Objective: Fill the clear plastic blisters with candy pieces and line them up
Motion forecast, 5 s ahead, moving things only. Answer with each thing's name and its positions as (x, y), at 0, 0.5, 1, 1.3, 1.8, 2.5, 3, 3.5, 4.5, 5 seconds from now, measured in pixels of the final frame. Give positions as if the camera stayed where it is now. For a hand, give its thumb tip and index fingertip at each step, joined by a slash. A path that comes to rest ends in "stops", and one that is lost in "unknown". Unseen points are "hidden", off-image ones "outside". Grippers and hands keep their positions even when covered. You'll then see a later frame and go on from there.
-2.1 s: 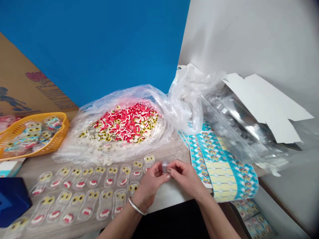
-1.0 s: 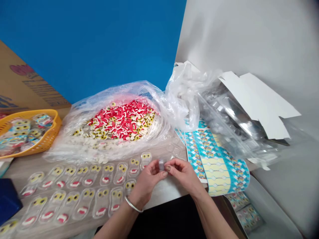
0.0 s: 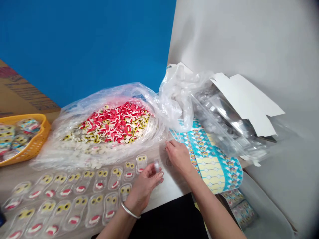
clear plastic blister tray: (157, 167) (159, 168) (157, 166) (160, 166) (159, 167) (159, 166) (161, 166) (155, 166) (134, 168) (123, 141)
empty clear plastic blister: hidden (159, 168) (182, 144) hidden hidden hidden hidden hidden (187, 145) (187, 145)
empty clear plastic blister: hidden hidden hidden hidden hidden hidden (161, 166) (175, 156) hidden hidden
left hand: (164, 173)/(161, 166) (165, 174)/(162, 165) (163, 172)/(161, 166) (167, 175)/(161, 164) (164, 174)/(163, 166) (166, 175)/(159, 163) (166, 174)/(161, 163) (162, 169)/(159, 162) (132, 158)/(137, 154) (124, 134)/(126, 135)
right hand: (169, 148)/(166, 149) (162, 168)/(162, 172) (182, 147)/(180, 146) (163, 169)/(162, 170) (162, 170)/(163, 173) (163, 165)/(162, 166) (162, 169)/(162, 170) (178, 153)/(178, 156) (161, 161)/(160, 165) (138, 132)/(136, 132)

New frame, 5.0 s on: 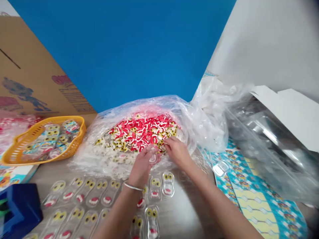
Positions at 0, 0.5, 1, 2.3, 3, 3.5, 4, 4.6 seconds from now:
clear plastic blister tray: (153, 155) (155, 156) (157, 154) (154, 154) (168, 163) (196, 173) (192, 173) (200, 181)
yellow candy eyes: hidden (157, 149) hidden (153, 149) (169, 156) (196, 166) (192, 166) (200, 174)
red and white candy mouth: hidden hidden hidden hidden (167, 167) (196, 179) (191, 179) (200, 186)
left hand: (156, 149)/(155, 148) (157, 149)/(157, 146) (158, 146)/(157, 146) (153, 147)/(153, 145) (167, 157)/(168, 153) (200, 171)/(195, 165) (195, 169)/(188, 164) (205, 178)/(197, 171)
right hand: (167, 145)/(164, 146) (160, 150)/(158, 150) (169, 141)/(166, 141) (156, 137)/(154, 136) (170, 167)/(167, 169) (224, 147)/(218, 147) unknown

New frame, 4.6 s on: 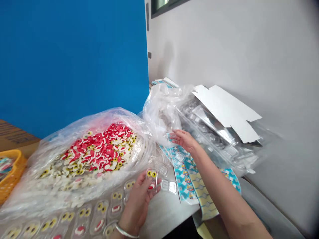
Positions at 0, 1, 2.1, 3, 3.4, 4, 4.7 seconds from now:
clear plastic blister tray: (152, 181) (149, 185) (151, 192) (155, 207) (157, 207) (159, 207) (156, 206)
yellow candy eyes: (152, 174) (149, 179) (151, 186) (155, 198) (160, 201) (161, 202) (158, 201)
red and white candy mouth: (151, 186) (148, 191) (150, 199) (155, 215) hidden hidden hidden
clear plastic blister lid: (172, 137) (164, 195) (165, 191) (169, 190) (171, 194) (148, 195) (150, 194)
left hand: (154, 177)/(151, 172) (159, 189)/(146, 171) (162, 199)/(149, 177) (156, 202)/(152, 191) (157, 208)/(154, 195) (159, 209)/(155, 180) (152, 198)/(151, 182)
right hand: (173, 133)/(172, 133) (160, 199)/(158, 190) (160, 195)/(161, 192) (175, 184)/(167, 184) (177, 190)/(168, 188) (160, 201)/(159, 204) (168, 190)/(171, 196)

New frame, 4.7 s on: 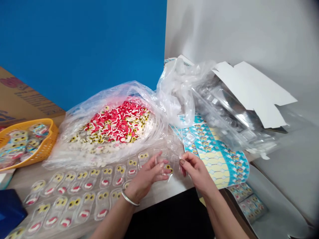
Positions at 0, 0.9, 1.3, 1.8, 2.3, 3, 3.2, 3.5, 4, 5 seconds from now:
clear plastic blister tray: (166, 171) (166, 171) (166, 171) (168, 172) (144, 180) stops
clear plastic blister tray: hidden hidden hidden hidden hidden (142, 158) (128, 156) (124, 148) (127, 142) (124, 144)
yellow candy eyes: (168, 168) (168, 168) (168, 168) (170, 167) (145, 174) stops
clear plastic blister lid: (162, 161) (180, 186) (173, 174) (168, 172) (145, 180) stops
left hand: (165, 164)/(162, 153) (179, 185)/(179, 197) (165, 177)/(163, 174) (168, 179)/(168, 168) (147, 189)/(147, 189) (139, 157)/(142, 150) (123, 147)/(129, 144) (121, 138)/(123, 139) (129, 140)/(131, 135) (124, 140)/(127, 139)
right hand: (180, 159)/(182, 164) (184, 191)/(173, 174) (177, 171)/(177, 168) (174, 169)/(174, 169) (152, 175)/(151, 176) (145, 167)/(143, 169) (137, 147)/(135, 151) (142, 132)/(140, 132) (131, 138)/(131, 139) (130, 142)/(130, 143)

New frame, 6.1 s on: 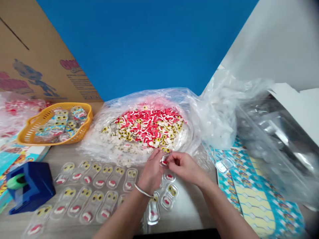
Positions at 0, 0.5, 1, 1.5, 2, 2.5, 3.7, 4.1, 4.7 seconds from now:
clear plastic blister tray: (165, 158) (187, 180) (196, 182) (203, 176) (204, 179) (204, 187) (181, 169) stops
clear plastic blister tray: hidden hidden hidden hidden hidden hidden (204, 186) (171, 162) (161, 149)
yellow candy eyes: (166, 150) (189, 173) (195, 174) (202, 169) (201, 170) (203, 179) (180, 163) stops
red and white candy mouth: (165, 161) (180, 174) (196, 188) (203, 182) (204, 183) (202, 194) hidden (181, 173) (181, 173)
clear plastic blister lid: hidden hidden (223, 136) (218, 135) (234, 171) (204, 187) (181, 169) stops
left hand: (166, 151)/(166, 150) (199, 184)/(198, 178) (207, 185)/(203, 178) (214, 177)/(210, 172) (210, 175)/(210, 173) (215, 190)/(214, 185) (204, 186)/(201, 174) (168, 154)/(166, 151) (164, 146)/(164, 144)
right hand: (171, 165)/(169, 167) (193, 189)/(189, 188) (232, 140)/(227, 137) (221, 138)/(222, 138) (240, 167)/(233, 164) (217, 200)/(211, 191) (209, 193)/(212, 193) (182, 157)/(178, 156) (171, 137)/(169, 138)

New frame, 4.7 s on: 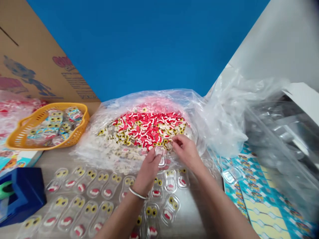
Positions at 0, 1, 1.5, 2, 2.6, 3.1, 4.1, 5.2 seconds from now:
clear plastic blister tray: (160, 157) (165, 159) (190, 190) (158, 164) (159, 163) (170, 165) (201, 187) (201, 185)
yellow candy eyes: (170, 140) (165, 151) (188, 180) (156, 155) (156, 155) (167, 156) (201, 177) (201, 177)
red and white candy mouth: hidden hidden hidden hidden (160, 136) (172, 147) (201, 194) (201, 192)
left hand: (165, 153)/(164, 150) (167, 153)/(169, 153) (192, 181)/(191, 179) (157, 156)/(154, 155) (158, 157)/(154, 155) (167, 157)/(167, 156) (200, 179)/(200, 177) (202, 178)/(198, 174)
right hand: (173, 142)/(170, 143) (172, 152)/(170, 152) (196, 181)/(191, 183) (166, 141)/(165, 142) (161, 140)/(159, 139) (175, 156)/(172, 154) (241, 176)/(234, 173) (218, 118)/(216, 116)

